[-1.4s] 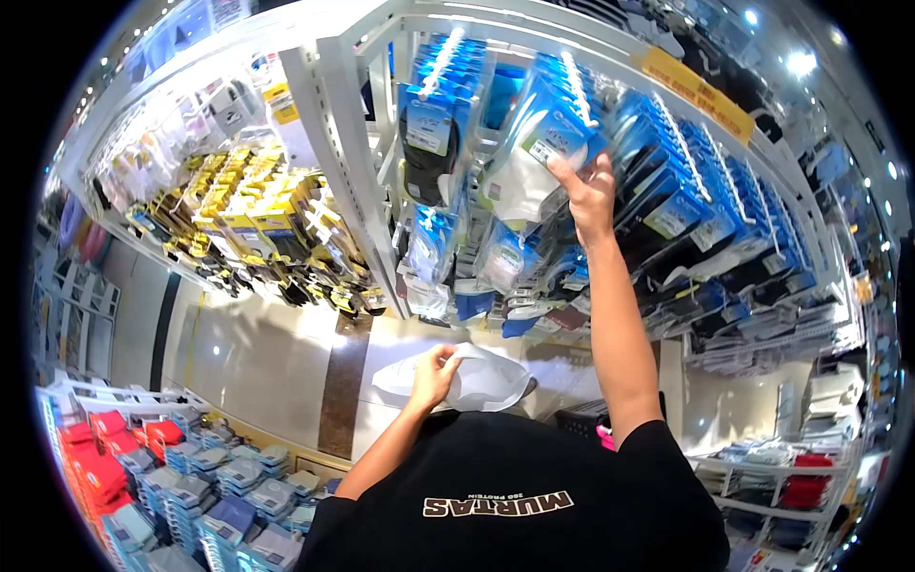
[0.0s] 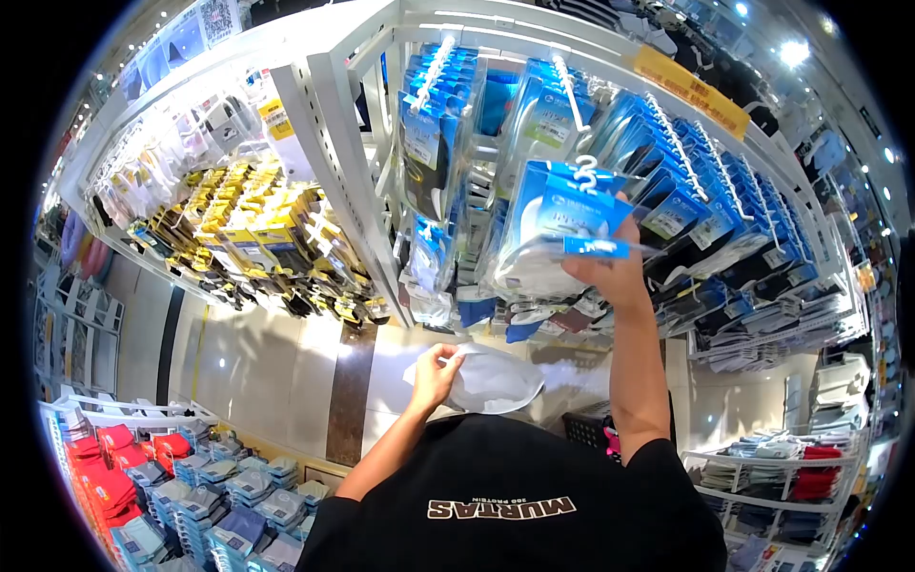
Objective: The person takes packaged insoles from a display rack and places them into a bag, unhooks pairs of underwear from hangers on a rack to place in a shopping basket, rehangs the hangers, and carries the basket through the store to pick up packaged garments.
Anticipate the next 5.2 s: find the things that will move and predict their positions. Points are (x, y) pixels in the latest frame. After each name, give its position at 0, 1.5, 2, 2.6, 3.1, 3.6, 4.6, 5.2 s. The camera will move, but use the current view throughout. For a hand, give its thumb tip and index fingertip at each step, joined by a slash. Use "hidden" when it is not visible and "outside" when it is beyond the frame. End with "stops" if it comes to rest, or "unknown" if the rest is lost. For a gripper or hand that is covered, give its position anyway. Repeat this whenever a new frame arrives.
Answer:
translucent white plastic bag: (486, 380) (415, 374) (431, 363) (479, 387) (455, 398) stops
bunch of blue-topped insole packs: (560, 236) (492, 367) (489, 388) (475, 381) (456, 393) stops
bunch of blue-topped insole packs: (543, 126) (543, 126) (543, 126) (543, 126) (540, 149) (534, 145) stops
left hand: (462, 356)/(459, 354) (471, 335)/(468, 343) (493, 379)/(489, 380) (459, 358)/(456, 362) (443, 375)/(440, 377) stops
right hand: (562, 265)/(585, 199) (507, 361)/(500, 350) (479, 384)/(477, 371) (492, 352)/(493, 330) (548, 137)/(562, 115) (536, 124)/(569, 108) (540, 138)/(551, 124) (540, 135)/(566, 117)

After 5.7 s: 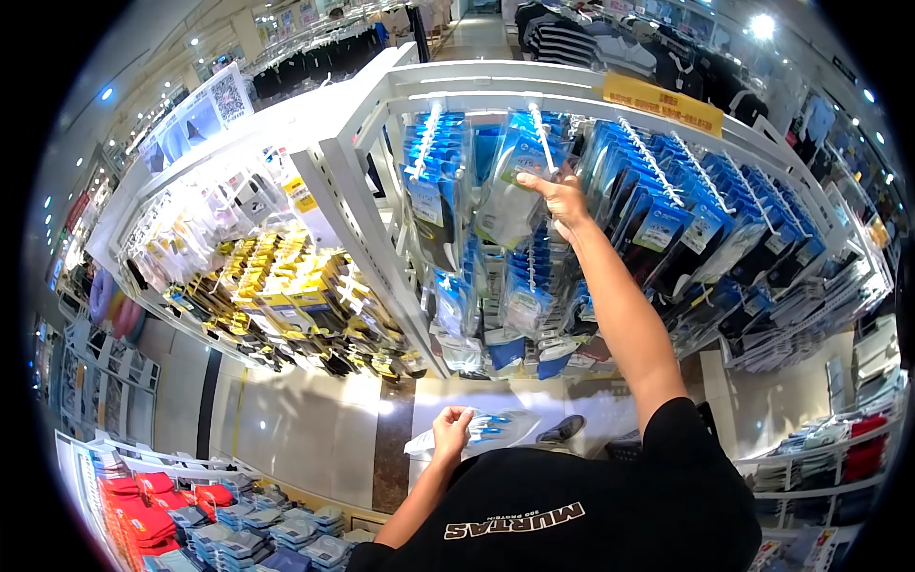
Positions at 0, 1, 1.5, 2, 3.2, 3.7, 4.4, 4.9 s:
translucent white plastic bag: (486, 430) (491, 430) (492, 428) (492, 425) (503, 408) (504, 400) (506, 380) (497, 408)
bunch of blue-topped insole packs: (515, 190) (525, 208) (543, 247) (549, 268) (546, 355) (530, 355) (500, 385) (502, 404)
left hand: (471, 410)/(468, 413) (476, 411)/(474, 415) (477, 409)/(474, 412) (478, 405)/(476, 409) (499, 365)/(497, 370) (492, 357)/(489, 361) (476, 364)/(476, 370) (500, 375)/(498, 382)
right hand: (521, 178)/(533, 156) (534, 201)/(535, 179) (553, 237)/(546, 207) (566, 256)/(548, 223) (549, 380)/(562, 341) (527, 374)/(541, 346) (508, 390)/(525, 361) (499, 412)/(503, 399)

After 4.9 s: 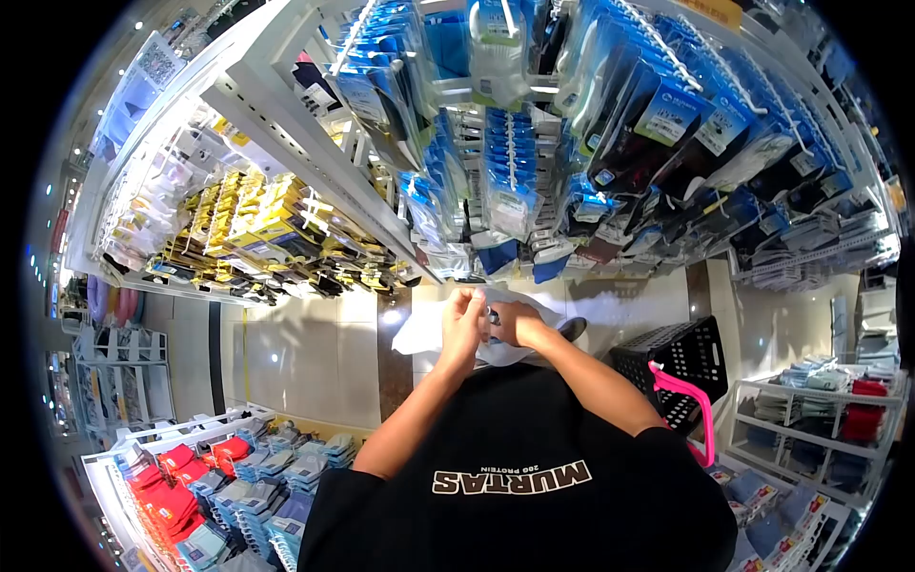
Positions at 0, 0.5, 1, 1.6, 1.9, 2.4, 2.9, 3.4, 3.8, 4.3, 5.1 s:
translucent white plastic bag: (479, 329) (502, 325) (461, 334) (466, 333) (470, 331) (472, 338) (478, 331) (478, 335) (480, 331) (474, 319) (472, 322)
bunch of blue-topped insole packs: (499, 54) (499, 54) (494, 50) (482, 63) (477, 64) (487, 90) (506, 135) (518, 162) (516, 176) (558, 262) (523, 271)
left hand: (481, 290)/(479, 299) (469, 300)/(469, 309) (437, 311)/(437, 318) (431, 315)/(431, 322) (437, 314)/(434, 323) (438, 319)/(438, 328) (445, 315)/(445, 322) (455, 308)/(456, 317) (457, 308)/(458, 315) (446, 296)/(445, 304) (502, 312)/(500, 319)
right hand: (486, 329)/(492, 312) (493, 338)/(495, 320) (494, 28)/(539, 10) (495, 43)/(506, 24) (480, 35)/(498, 13) (500, 58)/(499, 39) (523, 99)/(513, 75) (537, 89)/(519, 84) (552, 104)/(527, 88) (583, 269)/(594, 222) (547, 252)/(568, 247)

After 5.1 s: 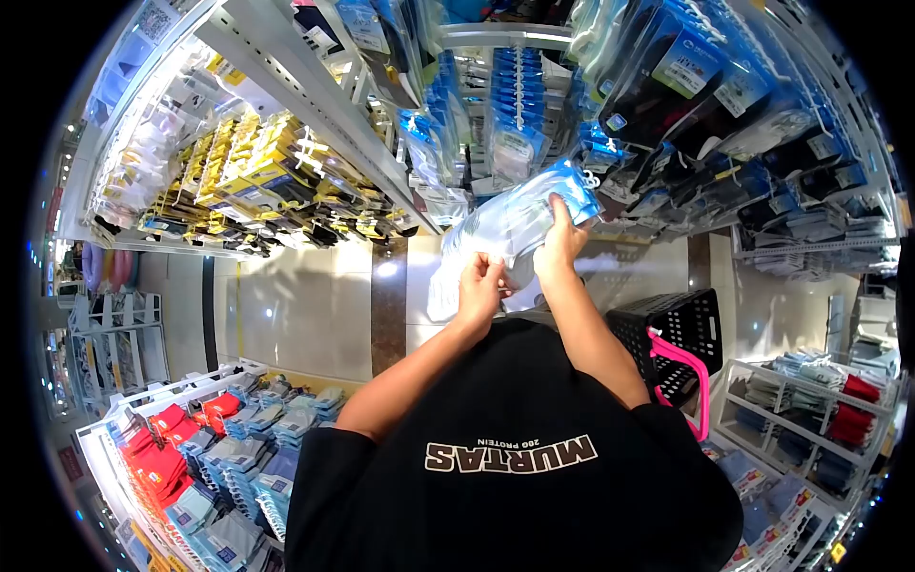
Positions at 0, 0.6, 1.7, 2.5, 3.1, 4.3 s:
translucent white plastic bag: (469, 265) (508, 276) (522, 262) stops
bunch of blue-topped insole packs: (526, 214) (541, 235) (554, 237) (569, 226) (543, 238) (551, 251)
left hand: (501, 255)/(499, 263) (481, 255)/(482, 262) (489, 264)/(489, 272) (489, 253)/(489, 264) (496, 260)/(493, 268) (501, 253)/(501, 262)
right hand: (552, 196)/(574, 194) (563, 217)/(582, 209) (569, 229)/(582, 218) (598, 210)/(608, 202) (563, 223)/(565, 219) (575, 234)/(573, 233)

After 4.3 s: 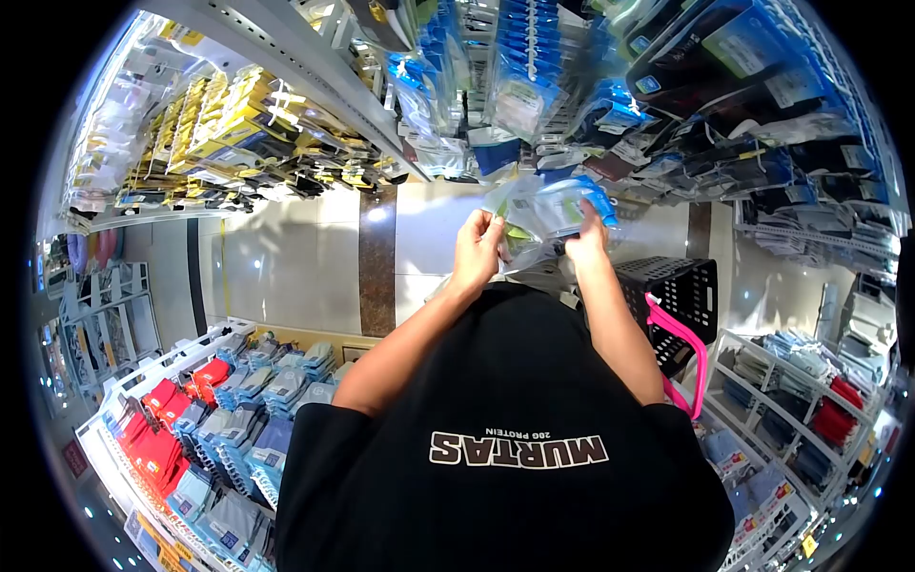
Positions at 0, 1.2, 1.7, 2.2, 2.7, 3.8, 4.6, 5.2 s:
translucent white plastic bag: (526, 229) (524, 236) (527, 246) (535, 207) (570, 238) (785, 351) (705, 329) (716, 320)
bunch of blue-topped insole packs: (555, 212) (552, 201) (528, 218) (513, 211) (546, 233) (765, 334) (683, 318) hidden
black shopping basket with pink handle: (668, 307) (668, 307) (668, 307) (668, 307) (668, 307) (702, 332) (706, 325) (709, 327)
left hand: (501, 217)/(501, 227) (481, 220)/(484, 231) (489, 213)/(489, 224) (485, 204)/(487, 212) (518, 220)/(515, 228) (770, 314)/(766, 315) (687, 303)/(684, 299) (693, 327)/(687, 324)
right hand: (582, 196)/(580, 194) (570, 199)/(590, 188) (529, 223)/(535, 206) (510, 235)/(525, 200) (576, 256)/(585, 241) (719, 373)/(715, 377) (725, 370)/(725, 373) (733, 366)/(731, 370)

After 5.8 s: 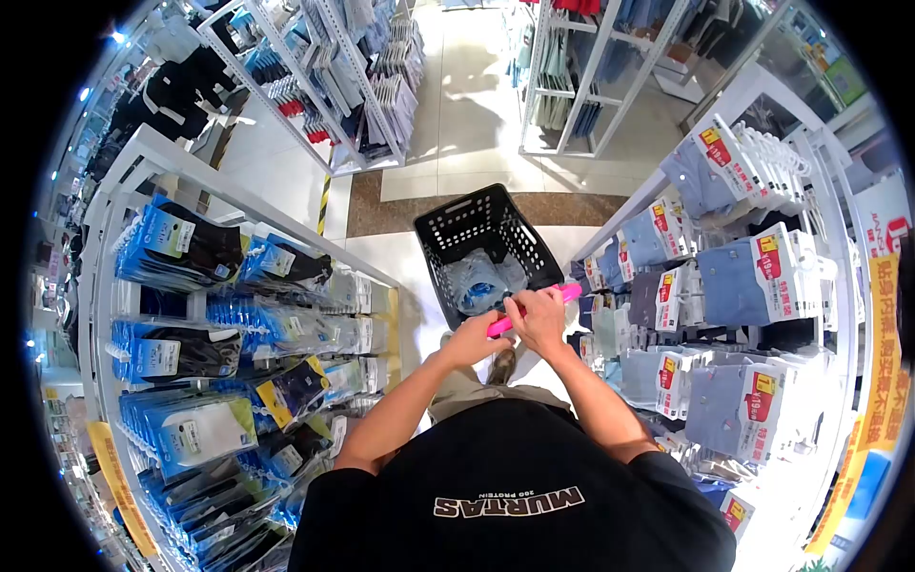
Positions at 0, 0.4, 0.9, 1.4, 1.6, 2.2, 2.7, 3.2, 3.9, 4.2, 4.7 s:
translucent white plastic bag: (476, 285) (470, 284) (456, 276) (455, 221) (451, 206) (425, 163) (432, 131) (441, 88) (436, 54) (422, 47) (417, 36)
black shopping basket with pink handle: (486, 255) (467, 253) (458, 237) (458, 193) (454, 178) (438, 142) (443, 115) (447, 75) (442, 44) (437, 37) (434, 26)
left hand: (513, 340)/(502, 323) (530, 296)/(518, 292) (517, 280)/(503, 276) (458, 243)/(451, 237) (451, 222)/(442, 218) (435, 164)/(427, 166) (432, 126)/(423, 127) (432, 80)/(424, 80) (432, 41)/(427, 40) (433, 30)/(428, 28) (433, 16)/(429, 16)
right hand: (509, 303)/(515, 304) (512, 263)/(519, 261) (524, 232)/(537, 243) (480, 210)/(492, 221) (472, 192)/(484, 204) (457, 141)/(469, 155) (452, 105)/(461, 117) (449, 58)/(457, 69) (448, 22)/(457, 31) (449, 16)/(458, 24) (447, 4)/(457, 10)

